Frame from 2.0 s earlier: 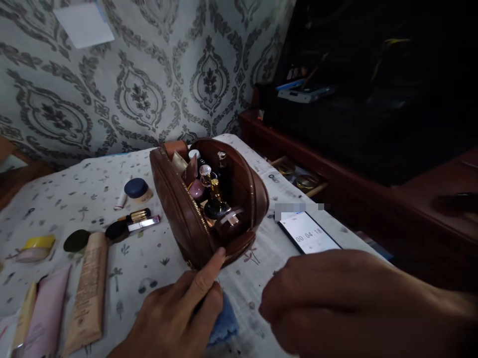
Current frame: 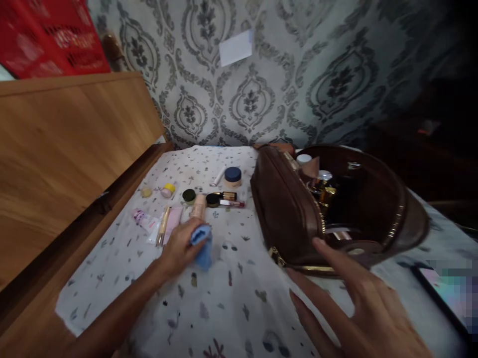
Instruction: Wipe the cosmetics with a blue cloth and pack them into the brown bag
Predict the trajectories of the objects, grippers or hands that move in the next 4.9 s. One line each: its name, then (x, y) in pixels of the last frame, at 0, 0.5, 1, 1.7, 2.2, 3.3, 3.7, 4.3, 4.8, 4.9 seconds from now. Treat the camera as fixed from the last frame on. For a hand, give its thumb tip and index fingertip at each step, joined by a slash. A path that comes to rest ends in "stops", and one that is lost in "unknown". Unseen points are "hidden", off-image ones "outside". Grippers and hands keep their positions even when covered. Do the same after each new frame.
blue cloth: (202, 246) (156, 190) (168, 188) (216, 236) (226, 256) (215, 250) (215, 250) (215, 243) (220, 251) (219, 251)
small jar with yellow lid: (169, 191) (169, 191) (175, 190) (237, 236) (236, 252) (235, 241) (233, 245) (236, 240) (240, 244) (239, 245)
left hand: (204, 232)/(206, 230) (156, 184)/(159, 179) (178, 190)/(178, 184) (217, 218)/(225, 216) (238, 248)/(248, 234) (231, 247)/(237, 230) (231, 247)/(229, 240) (228, 234)/(228, 224) (234, 253)/(240, 231) (231, 254)/(242, 232)
right hand: (301, 293)/(286, 272) (227, 266)/(219, 267) (223, 254)/(218, 257) (229, 244)/(231, 231) (231, 258)/(231, 245) (228, 253)/(235, 240) (226, 258)/(235, 239) (235, 245)/(229, 239) (241, 248)/(229, 242) (239, 249)/(231, 238)

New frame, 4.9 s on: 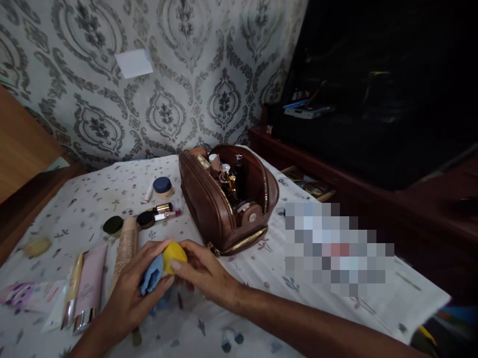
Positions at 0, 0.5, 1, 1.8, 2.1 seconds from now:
blue cloth: (153, 276) (156, 278) (150, 268) (224, 244) (217, 245)
small jar with yellow lid: (174, 258) (171, 261) (173, 257) (263, 193) (254, 190)
left hand: (169, 272)/(174, 242) (157, 256)/(163, 239) (151, 255)/(159, 240) (202, 234)/(237, 209) (200, 241)/(230, 216)
right hand: (168, 264)/(166, 254) (165, 284)/(170, 249) (166, 285)/(172, 240) (266, 199)/(260, 185) (255, 200)/(248, 184)

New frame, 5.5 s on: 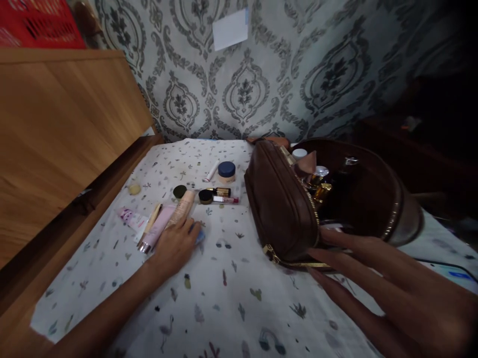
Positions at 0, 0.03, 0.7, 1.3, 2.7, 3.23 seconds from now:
blue cloth: (200, 236) (199, 235) (165, 234) (174, 198) (206, 234) (226, 247)
small jar with dark green lid: (180, 192) (180, 192) (180, 192) hidden (225, 227) hidden
large beige tube: (180, 211) (180, 211) (169, 214) (163, 223) stops
pale pink tube: (157, 228) (156, 227) (141, 218) hidden (146, 219) (146, 219)
slim gold makeup stick: (151, 222) (150, 222) (139, 213) hidden (140, 212) (140, 212)
left hand: (191, 234)/(198, 227) (188, 234)/(196, 228) (164, 231)/(174, 227) (187, 190)/(179, 190) (222, 239)/(225, 212) (220, 250)/(233, 225)
right hand: (332, 272)/(304, 252) (331, 272)/(305, 253) (303, 307)/(279, 291) (216, 246)/(210, 249) (222, 236)/(221, 222) (225, 236)/(228, 232)

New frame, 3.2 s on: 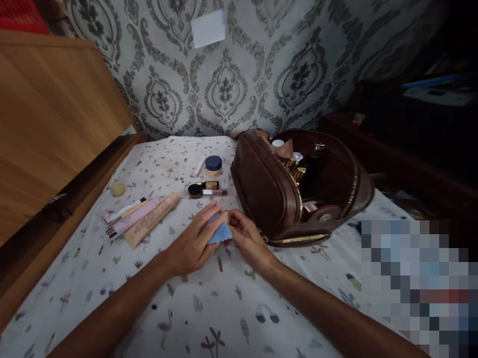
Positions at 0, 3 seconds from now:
blue cloth: (220, 233) (214, 266)
left hand: (215, 237)/(226, 211) (229, 233)/(220, 225)
right hand: (219, 223)/(221, 221) (215, 242)/(221, 212)

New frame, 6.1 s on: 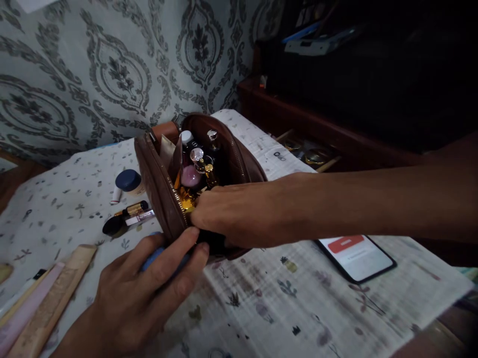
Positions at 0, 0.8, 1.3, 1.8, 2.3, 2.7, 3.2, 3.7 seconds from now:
right hand: (214, 233)/(219, 248) (210, 234)/(204, 226) (218, 207)/(207, 210) (215, 224)/(194, 214) (210, 223)/(210, 229) (210, 221)/(206, 227) (215, 233)/(217, 235) (207, 235)/(204, 234)

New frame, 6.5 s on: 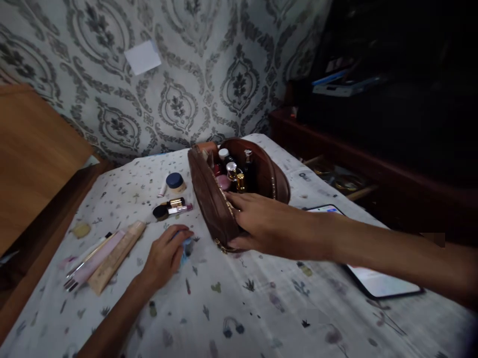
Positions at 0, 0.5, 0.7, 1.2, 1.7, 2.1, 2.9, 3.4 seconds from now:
blue cloth: (186, 250) (166, 226) (167, 224) (166, 227) (164, 228) (162, 230) (157, 268) (156, 267)
slim black and gold makeup bottle: (176, 203) (176, 203) (176, 203) (180, 204) (182, 202) (178, 209) (175, 256) (170, 257)
left hand: (178, 241)/(192, 236) (164, 208)/(168, 198) (168, 209)/(170, 201) (170, 208)/(174, 200) (175, 207)/(177, 201) (170, 215)/(174, 209) (166, 237)/(163, 250) (162, 236)/(172, 239)
right hand: (228, 243)/(228, 228) (228, 267)/(220, 249) (196, 295)/(197, 293) (182, 252)/(176, 239) (185, 255)/(178, 243) (188, 250)/(180, 225) (178, 263)/(179, 258) (172, 265)/(178, 266)

